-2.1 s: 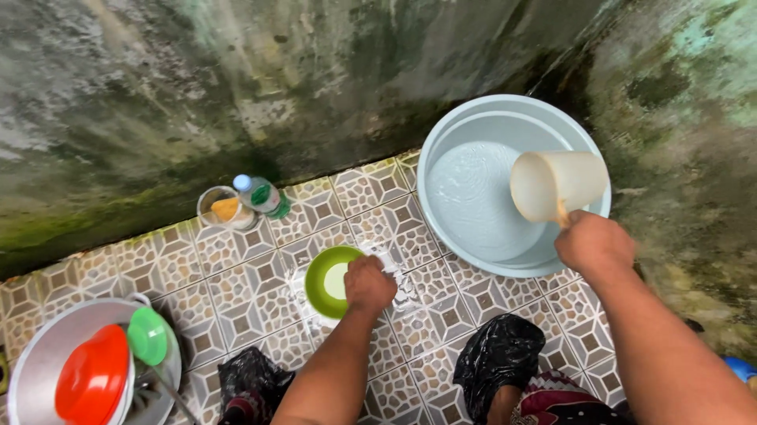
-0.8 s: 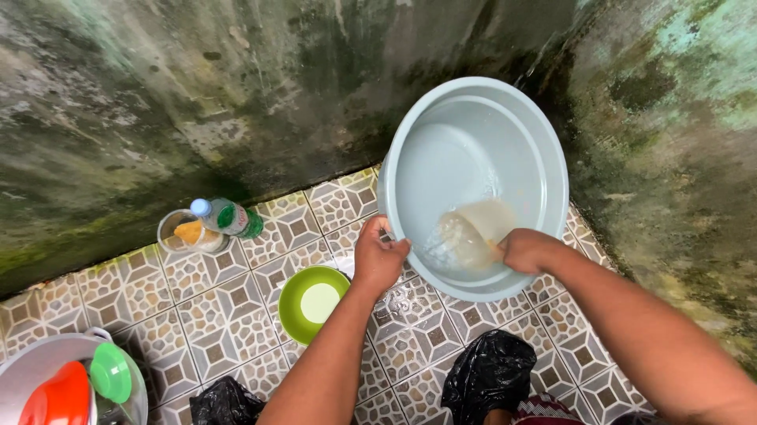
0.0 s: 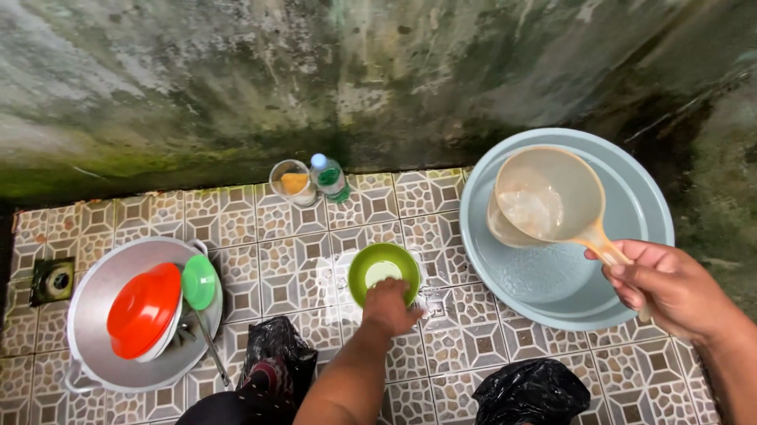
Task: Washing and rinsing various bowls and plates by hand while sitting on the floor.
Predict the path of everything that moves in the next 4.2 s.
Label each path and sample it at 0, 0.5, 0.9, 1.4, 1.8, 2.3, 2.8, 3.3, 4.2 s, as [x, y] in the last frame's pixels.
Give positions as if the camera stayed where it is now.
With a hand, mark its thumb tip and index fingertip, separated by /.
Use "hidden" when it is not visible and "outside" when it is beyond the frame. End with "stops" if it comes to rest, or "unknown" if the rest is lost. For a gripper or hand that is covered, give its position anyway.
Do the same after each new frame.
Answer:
translucent plastic water dipper: [546, 198] [479, 216] [434, 236] [427, 227] [400, 215] [396, 200] [405, 191] [407, 189] [380, 205]
lime green plastic bowl: [383, 275] [370, 257] [364, 253] [351, 244] [369, 255] [345, 241] [299, 236] [298, 239] [170, 259]
left hand: [420, 309]/[407, 285] [386, 279]/[384, 270] [376, 264]/[372, 255] [369, 262]/[363, 251] [363, 255]/[359, 245] [325, 240]/[326, 232] [257, 237]/[263, 229] [252, 236]/[262, 229] [141, 268]/[144, 263]
right hand: [615, 267]/[592, 260] [542, 289]/[539, 265] [488, 300]/[484, 290] [475, 289]/[478, 284] [451, 281]/[451, 263] [445, 263]/[443, 238] [452, 248]/[453, 240] [457, 249]/[458, 233] [438, 253]/[432, 254]

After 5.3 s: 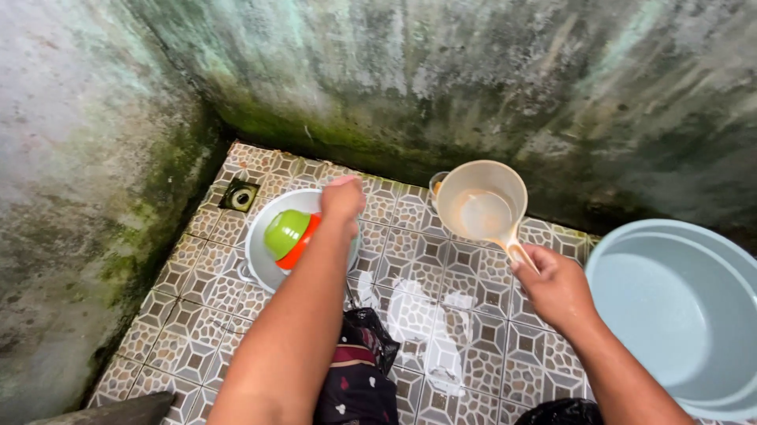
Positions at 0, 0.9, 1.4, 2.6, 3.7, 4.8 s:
translucent plastic water dipper: [481, 203] [495, 195] [512, 210] [551, 226] [500, 199] [523, 297]
left hand: [361, 185]/[362, 185] [503, 234]/[508, 238] [496, 240]/[492, 249] [523, 264]/[510, 260] [488, 229]/[491, 235] [460, 289]/[463, 290]
right hand: [512, 264]/[509, 253] [510, 266]/[503, 251] [529, 256]/[517, 261] [548, 236]/[536, 230] [504, 254]/[491, 262] [534, 342]/[540, 338]

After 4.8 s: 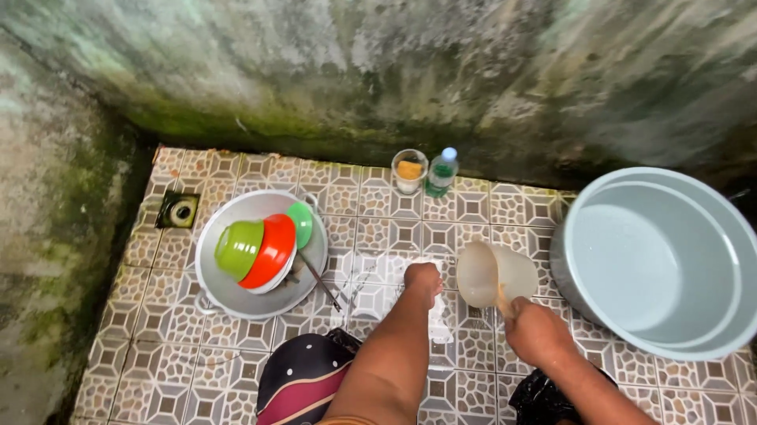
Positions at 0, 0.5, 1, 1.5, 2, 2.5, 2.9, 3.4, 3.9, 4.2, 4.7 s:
translucent plastic water dipper: [494, 276] [430, 220] [483, 219] [577, 216] [739, 250] [712, 234] [701, 243] [606, 257] [617, 232] [591, 212] [450, 221]
large light blue plastic basin: [660, 262] [660, 262] [660, 262] [660, 262] [654, 260] [671, 251] [668, 245] [678, 247] [609, 262] [595, 249] [595, 249]
left hand: [433, 270]/[437, 270] [381, 298]/[381, 295] [402, 272]/[396, 273] [456, 259]/[456, 251] [584, 274]/[576, 268] [599, 236]/[601, 222] [597, 236]/[598, 220] [628, 244]/[622, 230] [510, 260]/[512, 251] [417, 261]/[415, 258] [380, 289]/[374, 289]
right hand: [509, 321]/[515, 315] [448, 279]/[449, 274] [526, 261]/[526, 255] [631, 282]/[619, 266] [752, 316]/[747, 299] [723, 319]/[730, 293] [724, 316]/[724, 309] [651, 312]/[638, 306] [702, 311]/[683, 299] [682, 288]/[654, 279] [523, 256]/[516, 255]

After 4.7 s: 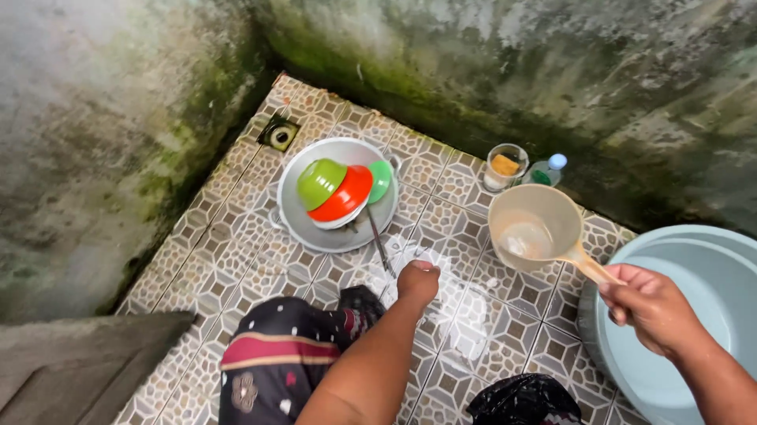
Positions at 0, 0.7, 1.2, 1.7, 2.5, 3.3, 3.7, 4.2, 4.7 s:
translucent plastic water dipper: [535, 228] [445, 250] [418, 245] [425, 247] [433, 248] [438, 254] [439, 250] [471, 244] [478, 253]
lime green plastic bowl: [321, 184] [321, 184] [321, 184] [321, 184] [321, 184] [322, 190] [322, 192] [328, 193] [345, 187]
metal wok with stacked dishes: [337, 195] [337, 195] [337, 195] [337, 195] [341, 202] [347, 206] [348, 206] [349, 213] [354, 219]
left hand: [435, 271]/[429, 270] [421, 288]/[418, 282] [329, 200]/[327, 204] [301, 214]/[299, 215] [276, 227]/[269, 234] [283, 227]/[288, 231] [292, 237]/[289, 240] [299, 246]/[298, 244] [301, 250]/[300, 247]
right hand: [604, 287]/[595, 285] [467, 274]/[476, 272] [457, 270]/[456, 275] [467, 271]/[464, 274] [475, 279]/[471, 280] [483, 289]/[479, 291] [480, 281]/[476, 284] [510, 279]/[507, 284] [516, 283]/[512, 289]

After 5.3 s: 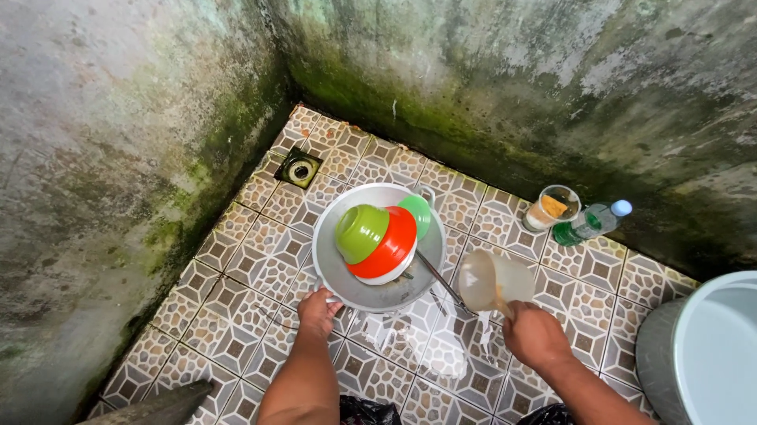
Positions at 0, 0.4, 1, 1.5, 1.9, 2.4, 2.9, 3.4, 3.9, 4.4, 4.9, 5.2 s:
translucent plastic water dipper: [494, 282] [504, 264] [495, 248] [623, 228] outside [723, 375] [711, 367] stops
lime green plastic bowl: [361, 233] [358, 230] [361, 231] [373, 234] [380, 236] [382, 237] [381, 240] [381, 239] [400, 248] [425, 238] [467, 229] [472, 234]
metal wok with stacked dishes: [378, 247] [377, 244] [378, 246] [386, 252] [391, 255] [391, 257] [391, 263] [390, 262] [407, 278] [423, 269] [457, 264] [457, 270]
left hand: [330, 292]/[325, 286] [329, 290]/[324, 285] [329, 292]/[329, 287] [334, 294]/[331, 289] [338, 292]/[330, 287] [336, 294]/[323, 288] [328, 288]/[328, 284] [326, 291]/[327, 282] [339, 295]/[342, 286] [343, 272]/[344, 263] [360, 256]/[358, 244] [366, 249]/[366, 232]
right hand: [507, 321]/[512, 312] [526, 310]/[529, 298] [498, 300]/[498, 289] [598, 289]/[618, 279] [726, 337]/[745, 345] [680, 324]/[721, 325] [458, 243]/[467, 241] [435, 235]/[444, 232] [433, 250]/[467, 263] [460, 246]/[508, 257] [513, 241]/[556, 259] [513, 250]/[543, 274]

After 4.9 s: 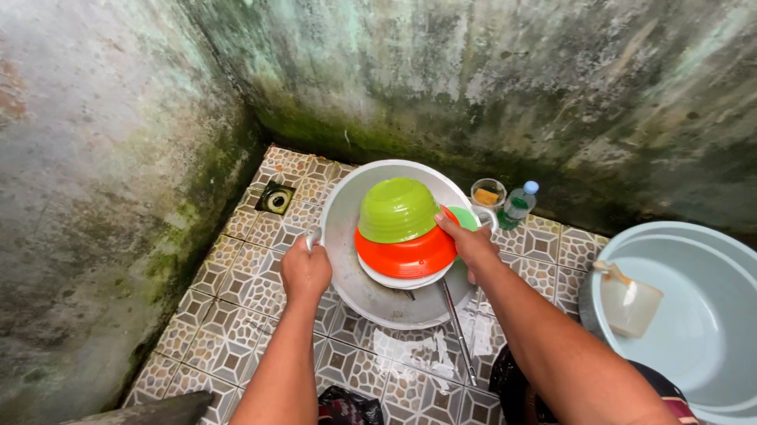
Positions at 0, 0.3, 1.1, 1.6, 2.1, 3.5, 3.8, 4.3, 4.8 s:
metal wok with stacked dishes: [401, 244] [402, 250] [394, 247] [391, 244] [391, 244] [385, 245] stops
left hand: [317, 246]/[316, 238] [319, 238]/[320, 226] [319, 230]/[318, 224] [318, 229]/[318, 216] [321, 226]/[321, 214] [323, 224]/[318, 220] stops
right hand: [438, 217]/[485, 231] [442, 225]/[478, 246] [437, 226]/[467, 248] [436, 227]/[463, 245] [438, 231]/[457, 253] [436, 236]/[443, 254] [434, 236]/[437, 254] stops

